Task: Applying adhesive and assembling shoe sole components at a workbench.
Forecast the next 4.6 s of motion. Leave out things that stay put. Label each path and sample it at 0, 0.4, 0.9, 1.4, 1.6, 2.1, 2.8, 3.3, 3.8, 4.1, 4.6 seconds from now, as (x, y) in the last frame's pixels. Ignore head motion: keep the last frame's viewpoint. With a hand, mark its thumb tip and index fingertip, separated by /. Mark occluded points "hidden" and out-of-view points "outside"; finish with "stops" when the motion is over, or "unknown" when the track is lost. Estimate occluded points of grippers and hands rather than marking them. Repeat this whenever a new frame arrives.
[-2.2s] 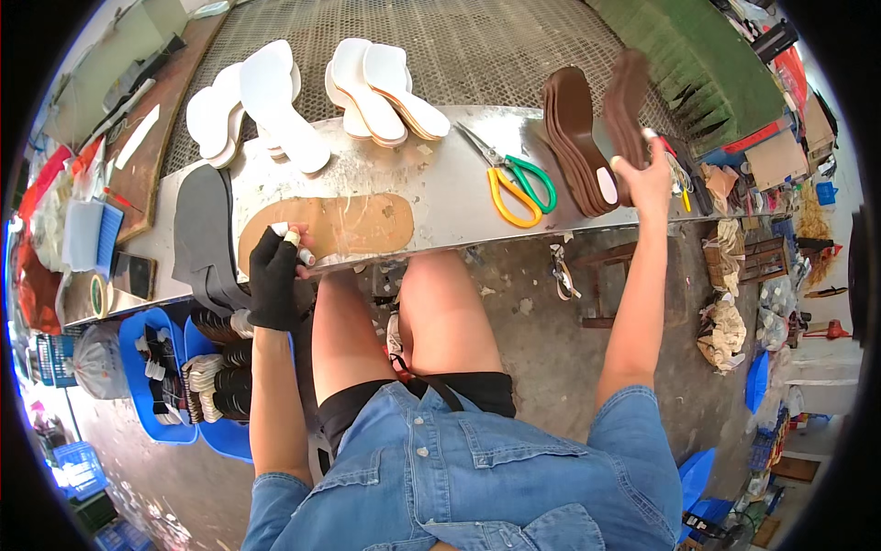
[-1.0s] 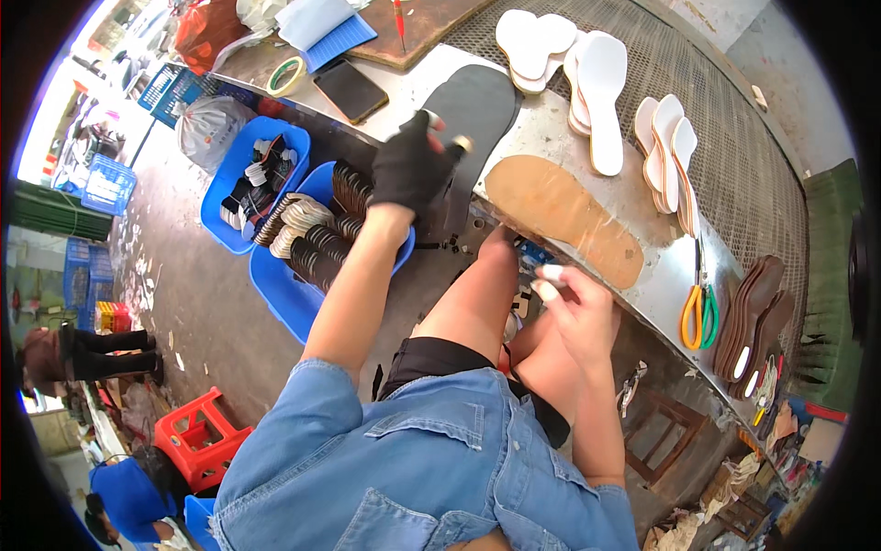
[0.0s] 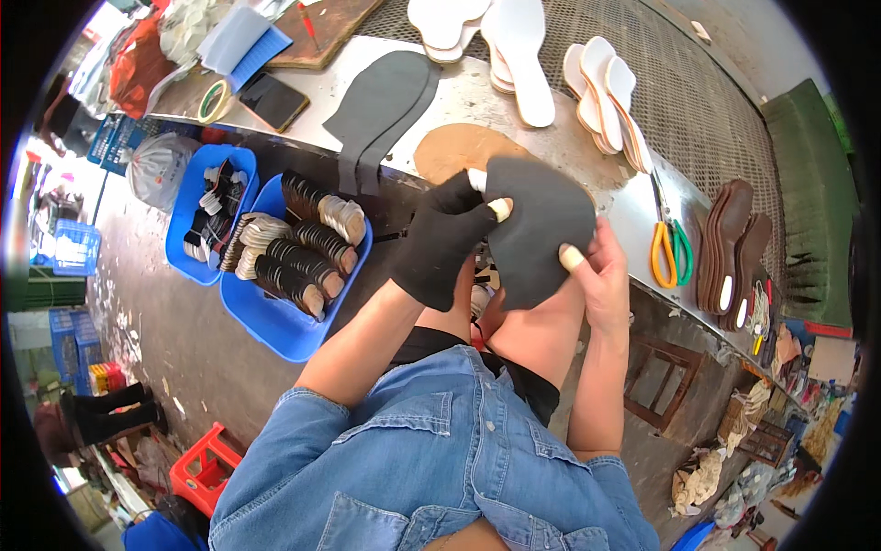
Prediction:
scissors with yellow and green handles: (666, 233) (666, 233) (666, 233) (666, 233) (666, 233) (666, 233) (666, 233) (690, 251) (692, 267) (676, 256) (652, 252)
dark grey leather piece with tail: (540, 223) (584, 207) (563, 202) (596, 192) (594, 181) (590, 185) (591, 200) (591, 250) (486, 76) (473, 79) (473, 79)
left hand: (508, 206)/(512, 196) (560, 240)/(563, 204) (542, 218)/(546, 175) (571, 234)/(579, 209) (573, 234)/(584, 205) (555, 223)/(572, 198) (546, 219)/(566, 188) (553, 240)/(578, 195) (444, 34)/(448, 8) (499, 101)/(583, 142) (506, 148)/(594, 166)
right hand: (567, 245)/(573, 209) (611, 235)/(607, 220) (640, 247)/(635, 219) (617, 252)/(635, 232) (617, 251)/(635, 231) (622, 249)/(635, 224) (663, 242)/(666, 229) (686, 259)/(687, 247) (672, 281)/(690, 257) (662, 268)/(691, 259) (646, 274)/(682, 265)

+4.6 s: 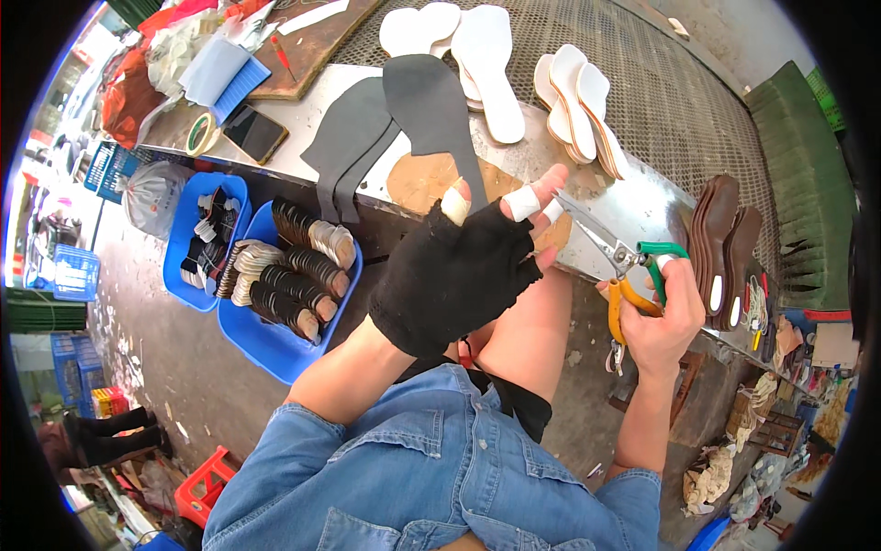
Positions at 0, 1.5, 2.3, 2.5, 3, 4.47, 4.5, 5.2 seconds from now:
scissors with yellow and green handles: (626, 262) (625, 270) (589, 269) (589, 269) (585, 266) (645, 240) stops
left hand: (455, 175)/(550, 183) (452, 188)/(527, 168) (501, 225)/(535, 164) (477, 240)/(536, 158) (481, 239)/(533, 157) (599, 289)/(622, 259) (591, 287)/(613, 258) (576, 240)/(589, 220)
right hand: (621, 285)/(657, 273) (618, 294)/(650, 276) (584, 299)/(610, 281) (583, 298)/(609, 279) (583, 291)/(608, 279) (661, 291)/(661, 252) (660, 288)/(657, 251) (749, 288)/(753, 290)

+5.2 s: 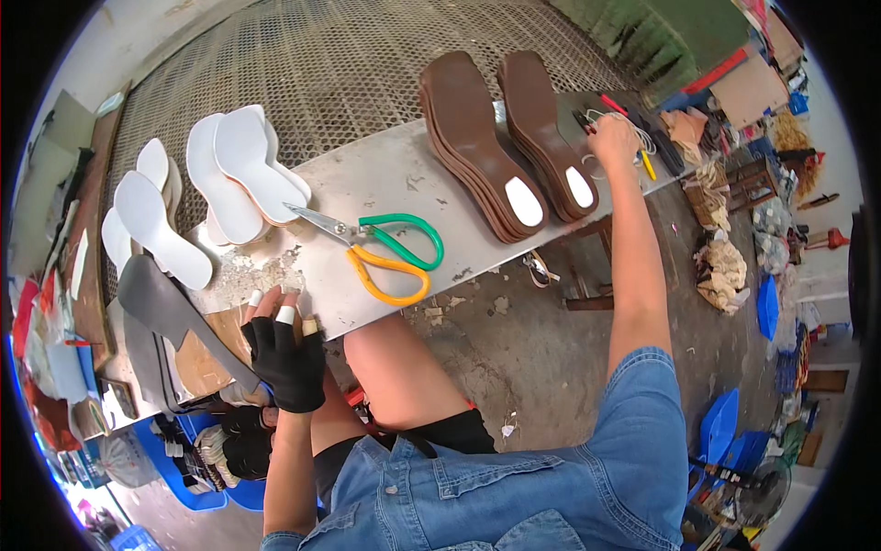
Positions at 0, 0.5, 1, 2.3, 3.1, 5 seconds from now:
small red thread snips: (589, 127) (455, 264) (279, 350) (282, 486) (274, 480) (275, 478)
white rubber band: hidden hidden (290, 449) (333, 490) stops
left hand: (302, 318)/(291, 294) (313, 340)/(304, 323) (261, 366)/(264, 335) (302, 492)/(263, 477) (289, 484)/(256, 475) (289, 484)/(257, 472)
right hand: (592, 127)/(599, 124) (467, 254)/(454, 229) (283, 348)/(273, 336) (393, 448)/(317, 386) (353, 487)/(297, 392) (349, 493)/(300, 397)

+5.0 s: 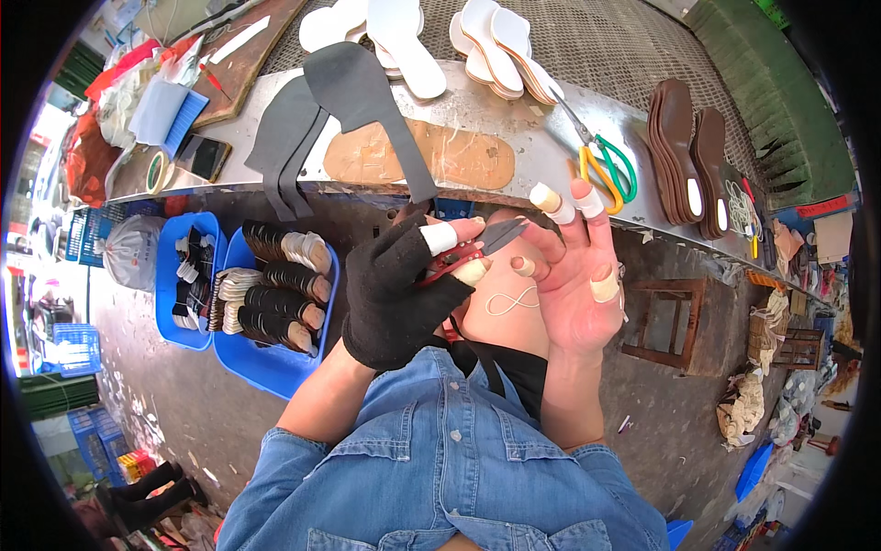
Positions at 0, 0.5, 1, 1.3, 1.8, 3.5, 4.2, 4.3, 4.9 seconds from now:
small red thread snips: (475, 248) (474, 248) (474, 250) (476, 249) (479, 246) (537, 223) (746, 229) (746, 218) (747, 208)
left hand: (472, 270)/(470, 225) (468, 269)/(471, 229) (471, 269)/(469, 222) (472, 268)/(473, 224) (473, 269)/(475, 223) (547, 236)/(544, 223) (406, 231)/(412, 224) (373, 231)/(378, 223) (327, 61)/(302, 63)
right hand: (606, 266)/(575, 182) (604, 270)/(574, 182) (609, 269)/(573, 183) (604, 270)/(571, 184) (605, 269)/(573, 186) (750, 226)/(752, 211) (744, 232)/(736, 235) (741, 225)/(749, 235) (496, 199)/(489, 192)

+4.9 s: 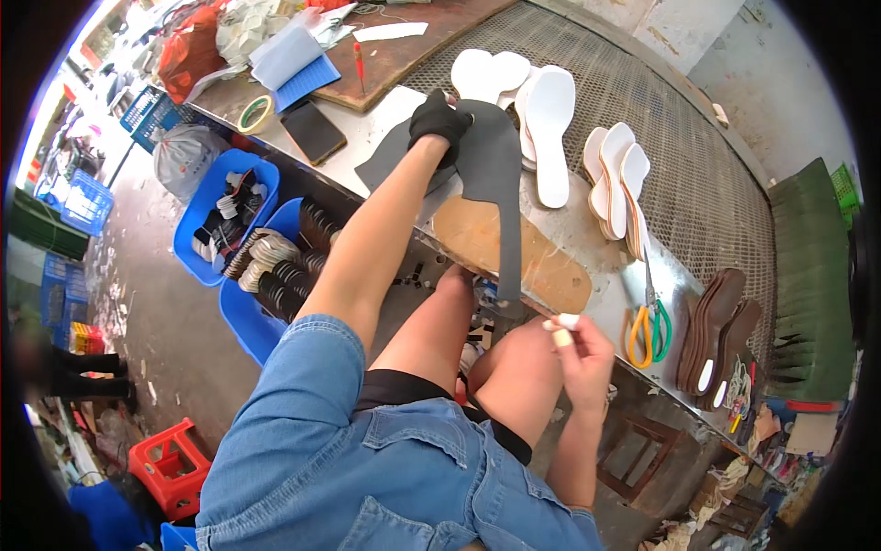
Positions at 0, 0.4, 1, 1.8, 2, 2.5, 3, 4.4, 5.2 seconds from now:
dark grey leather piece with tail: (485, 154) (585, 249) (584, 297) (497, 234) (417, 216) (446, 174) stops
brown leather piece with dark grey back: hidden hidden (600, 322) (623, 306) (668, 402) (603, 335) (546, 318) (548, 283) (563, 241)
white insole board with printed cream underside: (635, 190) (635, 190) (635, 190) (635, 190) (635, 190) (635, 190) (635, 190) (602, 296) (566, 318)
left hand: (475, 119)/(450, 104) (570, 297)/(564, 273) (571, 344)/(569, 326) (430, 225)/(445, 207) (380, 173)/(396, 156) (541, 303)/(552, 266) (524, 288)/(534, 282) (541, 259)/(559, 256) (513, 251)/(538, 257)
right hand: (565, 332)/(563, 323) (577, 300)/(591, 284) (598, 351)/(599, 329) (672, 355)/(670, 329) (712, 425)/(711, 399) (607, 346)/(615, 345) (649, 342)/(666, 333) (615, 332)/(614, 300) (571, 357)/(575, 339)

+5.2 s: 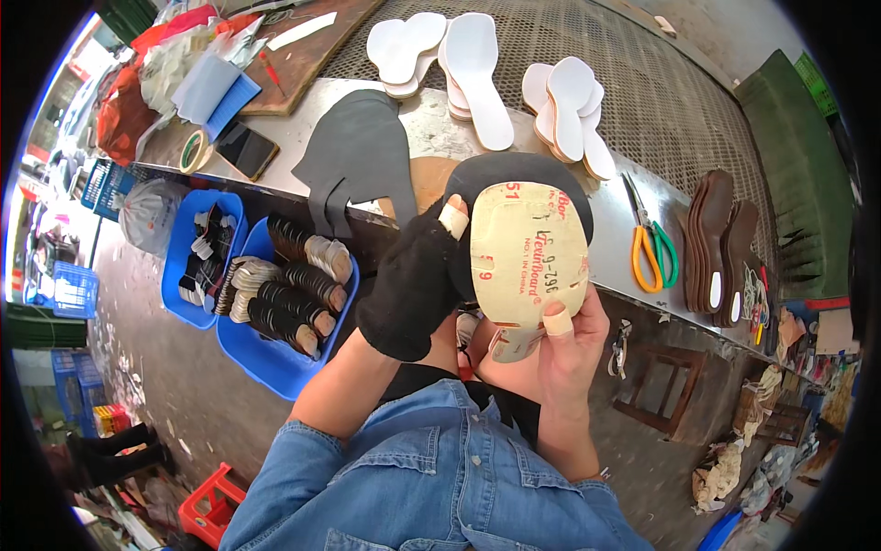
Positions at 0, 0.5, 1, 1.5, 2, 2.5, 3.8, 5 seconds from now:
brown leather piece with dark grey back: (502, 176) (516, 150) (445, 168) (486, 163) (516, 190) (472, 184) (526, 234) (498, 255)
white insole board with printed cream underside: (529, 262) (525, 240) (531, 202) (496, 204) (522, 220) (492, 223) (563, 280) (505, 195)
left hand: (446, 202)/(482, 202) (454, 199)/(469, 202) (492, 247)/(510, 215) (484, 230)/(490, 210) (507, 263)/(499, 216) (474, 231)/(479, 200) (486, 241)/(475, 198) (494, 245)/(496, 222)
right hand: (548, 305)/(550, 283) (530, 307)/(539, 284) (561, 284)/(549, 277) (522, 293)/(527, 282) (544, 274)/(545, 249) (555, 255)/(538, 248) (591, 243)/(566, 230) (521, 269)/(528, 249)

